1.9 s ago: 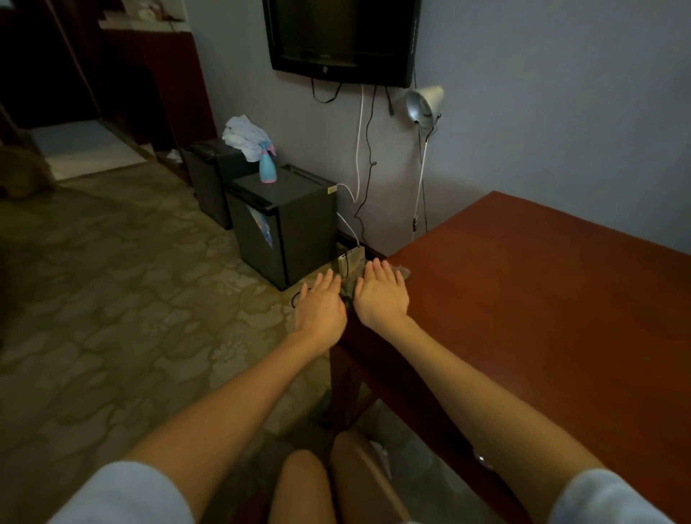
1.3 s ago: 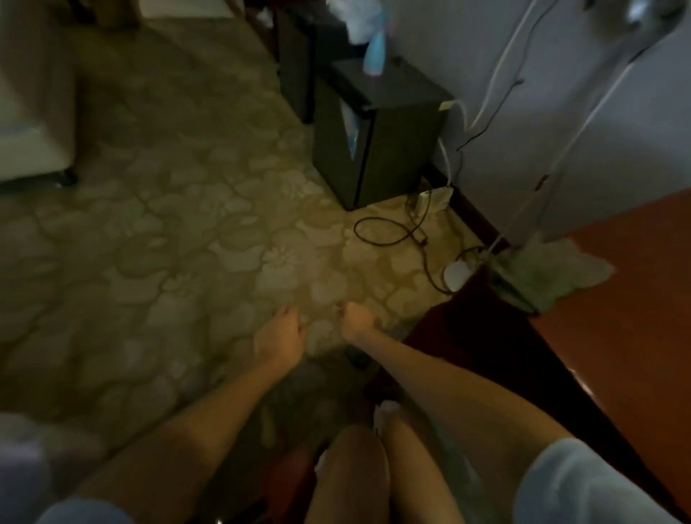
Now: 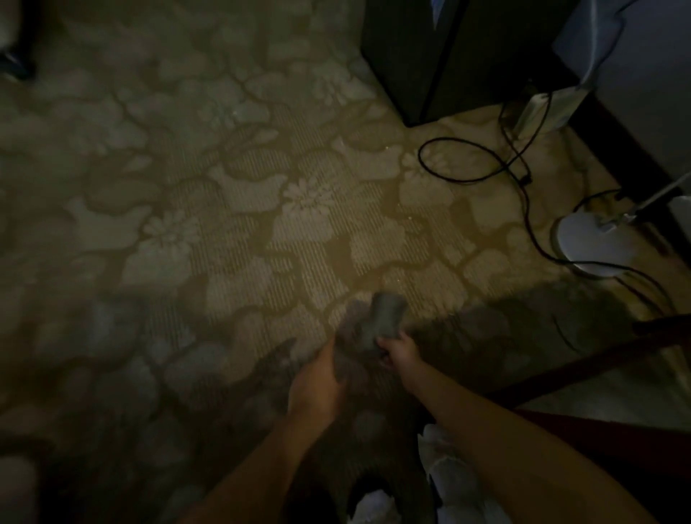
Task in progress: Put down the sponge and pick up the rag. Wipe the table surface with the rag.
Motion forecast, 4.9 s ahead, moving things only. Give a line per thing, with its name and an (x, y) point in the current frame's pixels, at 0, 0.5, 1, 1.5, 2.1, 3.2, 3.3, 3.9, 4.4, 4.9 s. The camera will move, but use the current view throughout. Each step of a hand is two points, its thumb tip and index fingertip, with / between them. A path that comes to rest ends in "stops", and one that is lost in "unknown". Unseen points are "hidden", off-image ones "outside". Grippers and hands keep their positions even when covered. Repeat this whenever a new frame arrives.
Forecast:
folded gray rag: (382, 321) (509, 311) hidden hidden hidden hidden hidden hidden hidden hidden
left hand: (350, 365)/(335, 333) (471, 326)/(474, 319) unknown
right hand: (375, 344)/(379, 338) (548, 415)/(495, 320) unknown

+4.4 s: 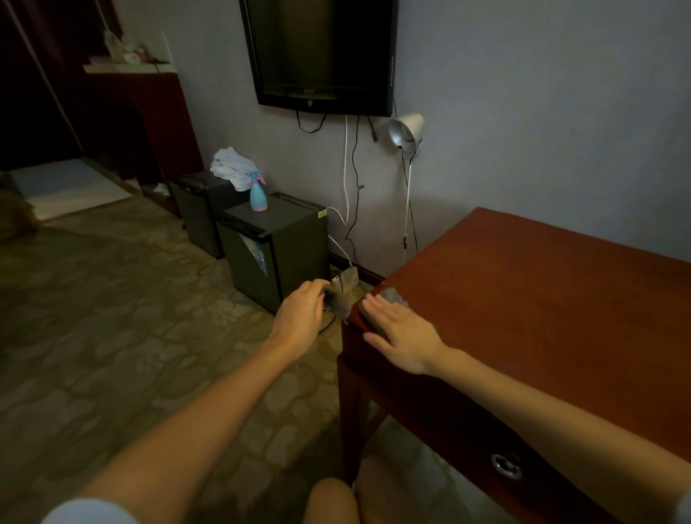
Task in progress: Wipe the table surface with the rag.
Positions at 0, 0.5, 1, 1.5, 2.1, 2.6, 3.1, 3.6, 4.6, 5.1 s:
folded gray rag: (384, 305) (354, 305) (359, 305) (380, 290) (385, 280) (397, 265) (417, 260) (412, 278) (433, 252) (441, 245)
olive-brown cloth: (337, 301) (318, 301) (327, 296) (333, 294) (348, 294) (391, 296) (402, 300) (396, 311) (377, 298) (377, 298)
left hand: (322, 292)/(329, 280) (301, 293)/(309, 282) (309, 291)/(317, 280) (317, 288)/(324, 276) (330, 288)/(337, 275) (379, 297)/(384, 281) (396, 277)/(393, 289) (392, 273)/(388, 284) (392, 270)/(390, 279) (397, 271)/(395, 276)
right hand: (362, 333)/(364, 297) (346, 325)/(335, 296) (350, 318)/(344, 290) (371, 299)/(363, 279) (377, 293)/(366, 273) (392, 276)/(380, 260) (393, 267)/(401, 249) (407, 267)/(403, 258) (418, 242)/(432, 230) (426, 237)/(436, 228)

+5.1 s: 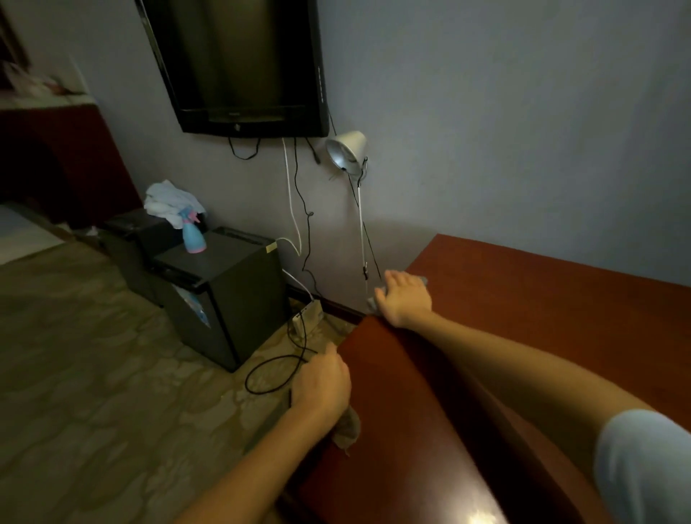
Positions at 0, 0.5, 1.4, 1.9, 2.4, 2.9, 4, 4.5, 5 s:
folded gray rag: (396, 294) (429, 258) (443, 250) (453, 245) (408, 291) (426, 264) (409, 273) (412, 285) (454, 245)
left hand: (338, 349)/(338, 352) (373, 297)/(375, 323) (373, 296)/(376, 320) (370, 296)/(376, 322) (371, 295)/(373, 315) (372, 296)/(375, 320) stops
right hand: (376, 287)/(388, 271) (414, 251)/(424, 240) (429, 243)/(443, 231) (441, 239)/(457, 234) (393, 294)/(391, 268) (413, 259)/(416, 244) (392, 268)/(405, 270) (404, 280)/(390, 263) (451, 247)/(446, 236)

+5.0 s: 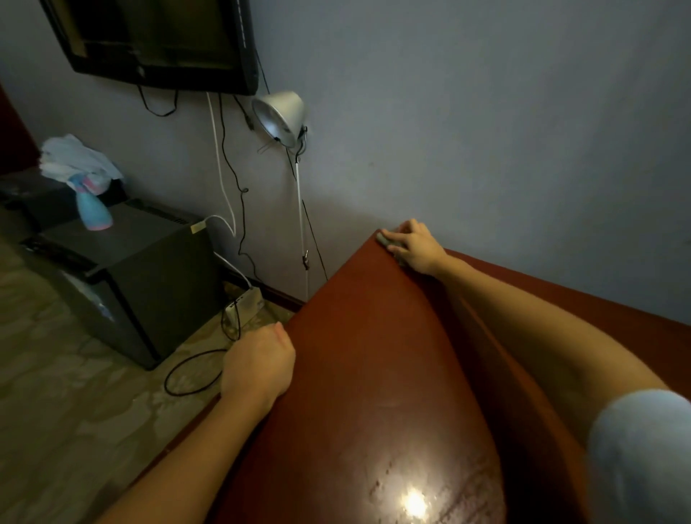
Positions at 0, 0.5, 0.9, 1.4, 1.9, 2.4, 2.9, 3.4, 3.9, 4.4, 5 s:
folded gray rag: (395, 243) (381, 251) (358, 271) (391, 241) (342, 289) (293, 337) (266, 357) (272, 365) (222, 413) outside outside
olive-brown cloth: (114, 506) (114, 506) (114, 506) (114, 506) (114, 506) (114, 506) (185, 487) (29, 520) (14, 499) (96, 477) (172, 437)
left hand: (275, 315)/(282, 349) (274, 317)/(282, 352) (274, 314)/(281, 349) (273, 315)/(281, 348) (273, 316)/(279, 344) (265, 327)/(268, 337) (199, 498)/(177, 428) outside outside outside (148, 486)/(134, 456)
right hand: (391, 246)/(387, 232) (392, 268)/(369, 241) (360, 289)/(343, 261) (379, 245)/(379, 225) (344, 302)/(333, 269) (292, 377)/(279, 326) (259, 390)/(256, 330) (259, 395)/(255, 340) (219, 446)/(203, 381) outside outside

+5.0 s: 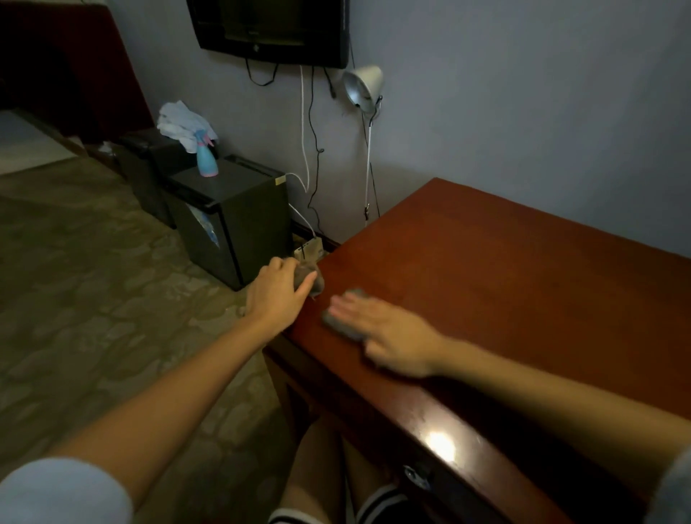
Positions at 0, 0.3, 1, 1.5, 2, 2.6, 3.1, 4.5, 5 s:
folded gray rag: (349, 316) (380, 286) (355, 352) (443, 256) (443, 240) (388, 321) (410, 261) (456, 216) (425, 209)
olive-brown cloth: (300, 280) (299, 286) (277, 293) stops
left hand: (312, 270)/(298, 265) (311, 281)/(296, 270) (346, 271)/(345, 250) (368, 267)/(368, 243) (382, 238)/(377, 219) (377, 235)/(377, 219) (378, 235)/(378, 218) (414, 216)/(413, 194) (409, 219)/(406, 187)
right hand: (363, 338)/(334, 303) (381, 316)/(365, 277) (380, 384)/(341, 342) (449, 274)/(435, 243) (452, 257)/(433, 233) (412, 348)/(372, 321) (424, 280)/(400, 254) (466, 232)/(445, 211) (424, 228)/(409, 207)

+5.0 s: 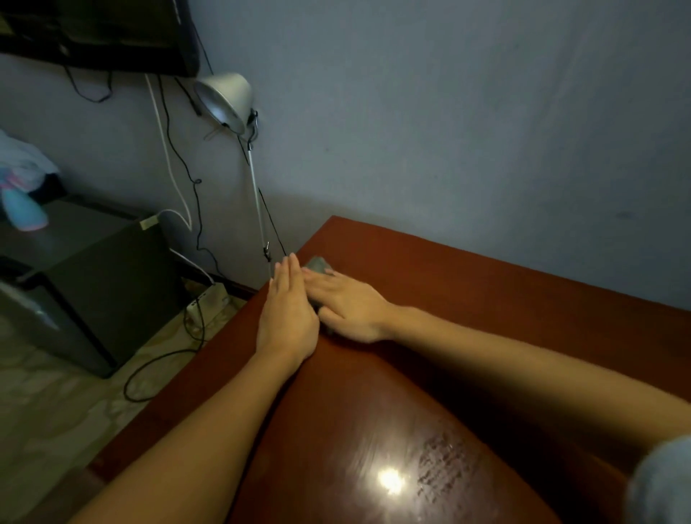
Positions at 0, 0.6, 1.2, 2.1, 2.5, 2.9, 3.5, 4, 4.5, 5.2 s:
folded gray rag: (317, 277) (369, 244) (440, 243) (374, 260) (316, 341) outside outside outside outside outside
left hand: (297, 293)/(286, 246) (304, 286)/(290, 252) (303, 285)/(292, 259) (299, 287)/(286, 259) (236, 343)/(245, 299) (178, 431)/(195, 370) (202, 486)/(218, 415) (239, 483)/(257, 420) (242, 490)/(259, 423) (244, 487)/(259, 423)
right hand: (319, 308)/(295, 275) (360, 260)/(361, 231) (422, 248)/(436, 228) (366, 276)/(364, 247) (312, 367)/(299, 321) outside outside/(276, 518) outside outside outside

